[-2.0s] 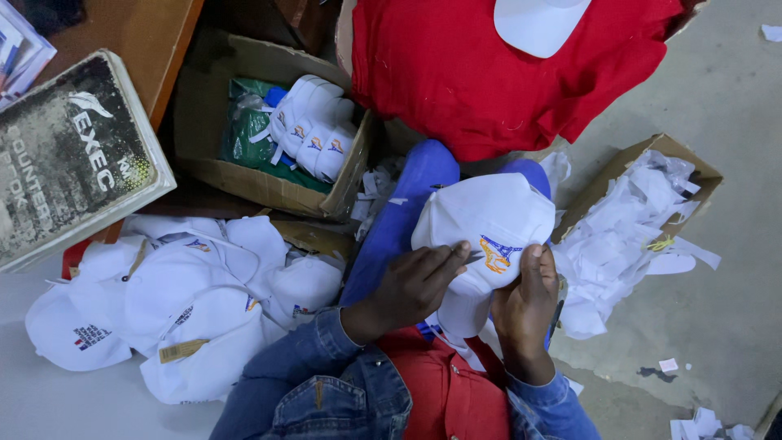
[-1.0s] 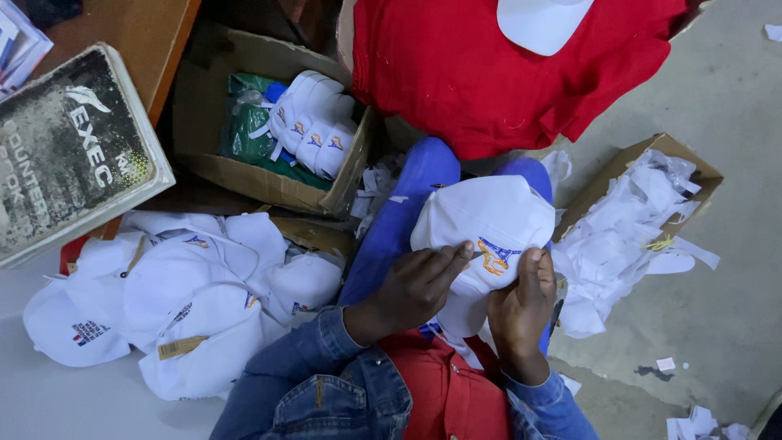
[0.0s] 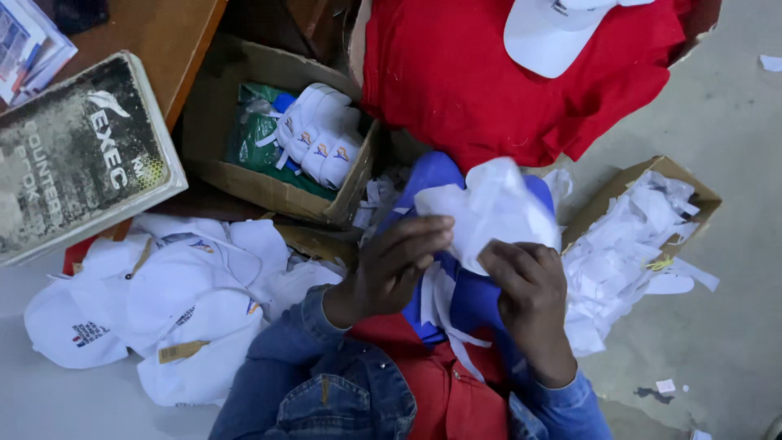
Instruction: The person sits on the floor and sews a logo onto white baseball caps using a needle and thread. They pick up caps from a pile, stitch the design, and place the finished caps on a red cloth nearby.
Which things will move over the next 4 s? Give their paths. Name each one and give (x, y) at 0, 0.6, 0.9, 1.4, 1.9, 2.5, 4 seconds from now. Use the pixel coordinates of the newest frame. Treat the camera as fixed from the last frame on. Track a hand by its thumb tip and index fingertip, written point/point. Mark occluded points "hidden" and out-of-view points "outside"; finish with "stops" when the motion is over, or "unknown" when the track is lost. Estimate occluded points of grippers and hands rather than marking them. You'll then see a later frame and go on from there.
white cap with embroidered logo: (491, 218) (481, 228) (487, 227) (491, 228) (483, 237) (483, 233) (469, 229)
small metal thread snips: hidden (439, 226) (437, 229) (434, 234) (430, 238) (415, 225) (401, 249)
left hand: (424, 255)/(448, 229) (430, 235)/(437, 228) (428, 226)/(430, 228) (436, 236)/(440, 228) (432, 250)/(431, 238) (432, 246)/(430, 237) (413, 246)/(404, 254)
right hand: (492, 260)/(478, 251) (459, 263)/(459, 243) (447, 246)/(451, 232) (445, 240)/(450, 233) (442, 248)/(441, 243) (439, 243)/(440, 234) (422, 240)/(443, 228)

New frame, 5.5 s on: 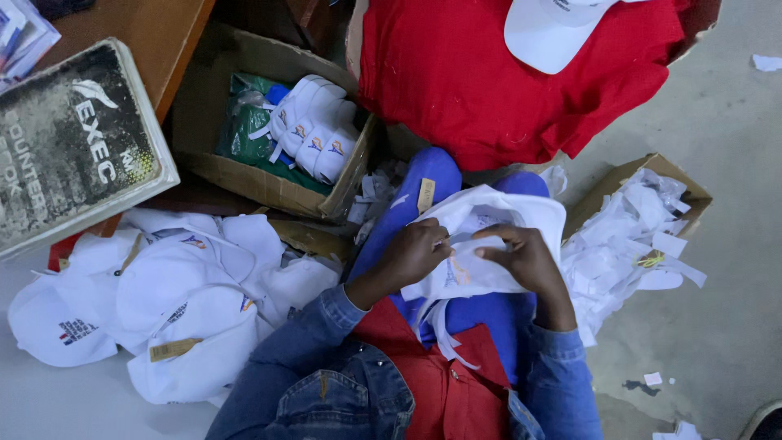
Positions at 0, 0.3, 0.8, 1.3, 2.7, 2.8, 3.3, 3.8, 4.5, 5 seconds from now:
white cap with embroidered logo: (489, 238) (492, 214) (487, 231) (476, 239) (515, 203) (497, 204) (506, 238) (502, 236) (501, 232) (506, 230)
small metal thread snips: hidden (445, 236) (480, 252) (476, 254) (453, 225) (447, 225) (444, 247) (444, 251) (457, 260) (466, 265)
left hand: (451, 250)/(447, 244) (470, 245)/(462, 255) (491, 252)/(492, 231) (497, 264)/(478, 262) (475, 244)/(461, 233) (467, 242)/(457, 231) (463, 260)/(448, 255) (455, 260)/(452, 252) (471, 280)/(469, 276) (474, 277)/(468, 259)
right hand: (478, 250)/(475, 234) (541, 245)/(533, 257) (495, 259)/(490, 258) (496, 265)/(484, 262) (487, 248)/(505, 228) (486, 247)/(496, 235) (469, 255)/(463, 266) (467, 251)/(459, 261) (484, 250)/(477, 270) (484, 245)/(479, 260)

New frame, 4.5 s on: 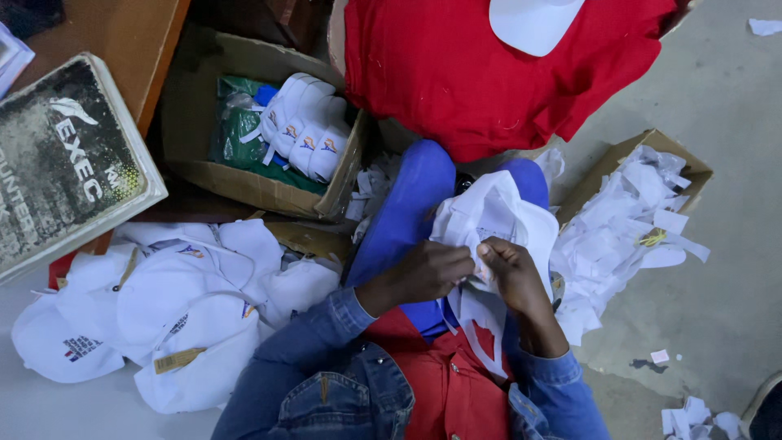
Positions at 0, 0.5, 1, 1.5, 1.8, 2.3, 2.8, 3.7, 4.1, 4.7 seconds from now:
white cap with embroidered logo: (496, 227) (501, 226) (498, 227) (558, 209) (513, 221) (507, 214) (585, 202) (159, 337) (102, 342) (149, 315)
small metal thread snips: (452, 257) (462, 262) (459, 261) (443, 283) hidden hidden hidden hidden (478, 236) (493, 234)
left hand: (467, 276)/(465, 273) (470, 274)/(464, 256) (472, 269)/(465, 262) (464, 313)/(470, 287) (476, 273)/(476, 251) (455, 292)/(453, 288) (436, 239)/(436, 206) (183, 262)/(177, 262) (141, 270)/(131, 285) (319, 215)/(327, 220)
right hand: (479, 246)/(473, 267) (479, 241)/(475, 257) (477, 243)/(470, 256) (552, 227)/(541, 249) (497, 228)/(486, 237) (505, 226)/(498, 231) (571, 226)/(559, 244) (478, 237)/(468, 234) (474, 237)/(470, 231) (476, 230)/(467, 227)

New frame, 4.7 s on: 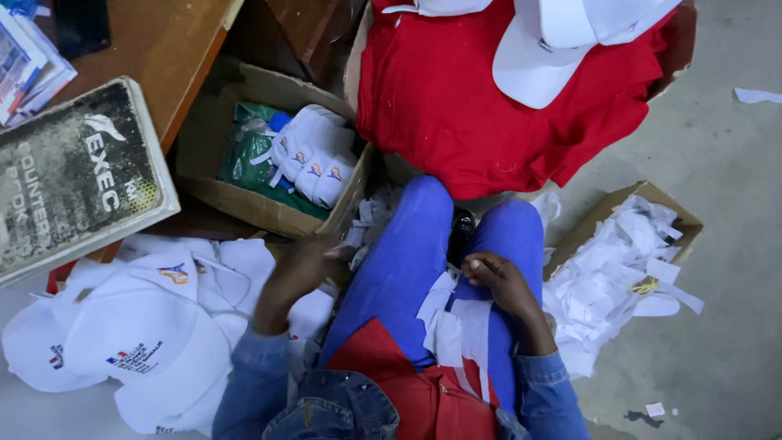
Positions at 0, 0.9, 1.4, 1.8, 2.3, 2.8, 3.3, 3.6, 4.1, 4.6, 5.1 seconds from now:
white cap with embroidered logo: (599, 17) (599, 17) (575, 81) (521, 246) (507, 272) (507, 274) (500, 274) (502, 273) (491, 269) stops
small metal thread snips: (489, 268) (492, 54) (440, 153) (414, 297) (494, 291) (493, 294) (489, 295) (487, 298) (481, 291) stops
left hand: (322, 241)/(329, 245) (522, 45)/(517, 44) (473, 150)/(467, 166) (424, 301)/(422, 309) (484, 302)/(497, 277) (483, 307)/(494, 287) (476, 304)/(489, 289) (480, 311)/(486, 289) (479, 303)/(483, 283) (477, 301)/(483, 285) (469, 302)/(478, 289)
right hand: (473, 263)/(463, 259) (464, 261)/(471, 281) (550, 253)/(539, 219) (579, 260)/(563, 233) (557, 291)/(519, 270) (544, 295)/(509, 320) (542, 294)/(515, 305) (529, 287)/(502, 287) (526, 286)/(501, 297) (527, 291)/(500, 304) (520, 282)/(494, 300)

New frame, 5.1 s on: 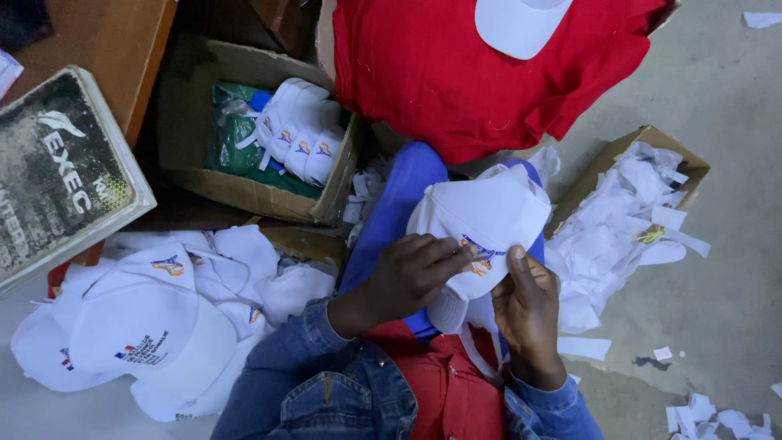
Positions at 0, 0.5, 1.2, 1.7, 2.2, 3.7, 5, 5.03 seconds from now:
small metal thread snips: (472, 253) (469, 256) (471, 259) (467, 255) (474, 261) (439, 247) (473, 259) (477, 257)
left hand: (464, 268)/(473, 254) (455, 266)/(470, 252) (471, 269)/(474, 248) (472, 274)/(477, 251) (466, 273)/(475, 255) (451, 250)/(445, 201) (465, 269)/(482, 250) (466, 270)/(480, 245)
right hand: (516, 242)/(490, 264) (518, 251)/(489, 251) (514, 255)/(505, 231) (515, 254)/(504, 238) (510, 255)/(501, 236) (528, 245)/(510, 230) (518, 250)/(497, 240) (519, 249)/(498, 240)

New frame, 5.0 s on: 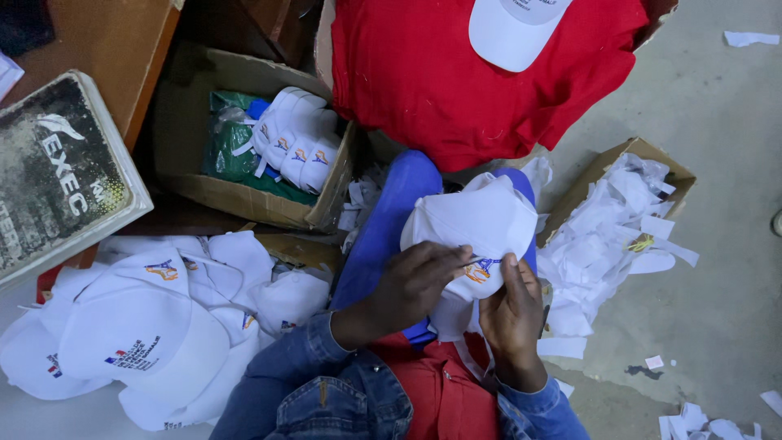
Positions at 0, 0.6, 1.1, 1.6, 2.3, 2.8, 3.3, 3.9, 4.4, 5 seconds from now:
white cap with embroidered logo: (472, 238) (456, 224) (477, 226) (484, 224) (480, 220) (475, 219) (500, 189) (469, 216) stops
small metal thread snips: (472, 260) (430, 238) (406, 225) (416, 229) (430, 235) (430, 228) (418, 245) (395, 207) (401, 211) (421, 209)
left hand: (461, 273)/(475, 249) (402, 235)/(416, 210) (401, 230)/(399, 227) (422, 254)/(427, 246) (439, 241)/(440, 229) (432, 230)/(434, 228) (439, 240)/(439, 230) (427, 212)/(420, 214) (419, 206)/(412, 197) (429, 204)/(424, 204)
right hand: (513, 254)/(493, 245) (491, 257)/(482, 251) (446, 286)/(439, 278) (457, 250)/(459, 240) (452, 239)/(453, 240) (451, 251)/(458, 225) (474, 208)/(477, 211) (428, 207)/(436, 204) (433, 203)/(441, 206) (426, 204)/(440, 202)

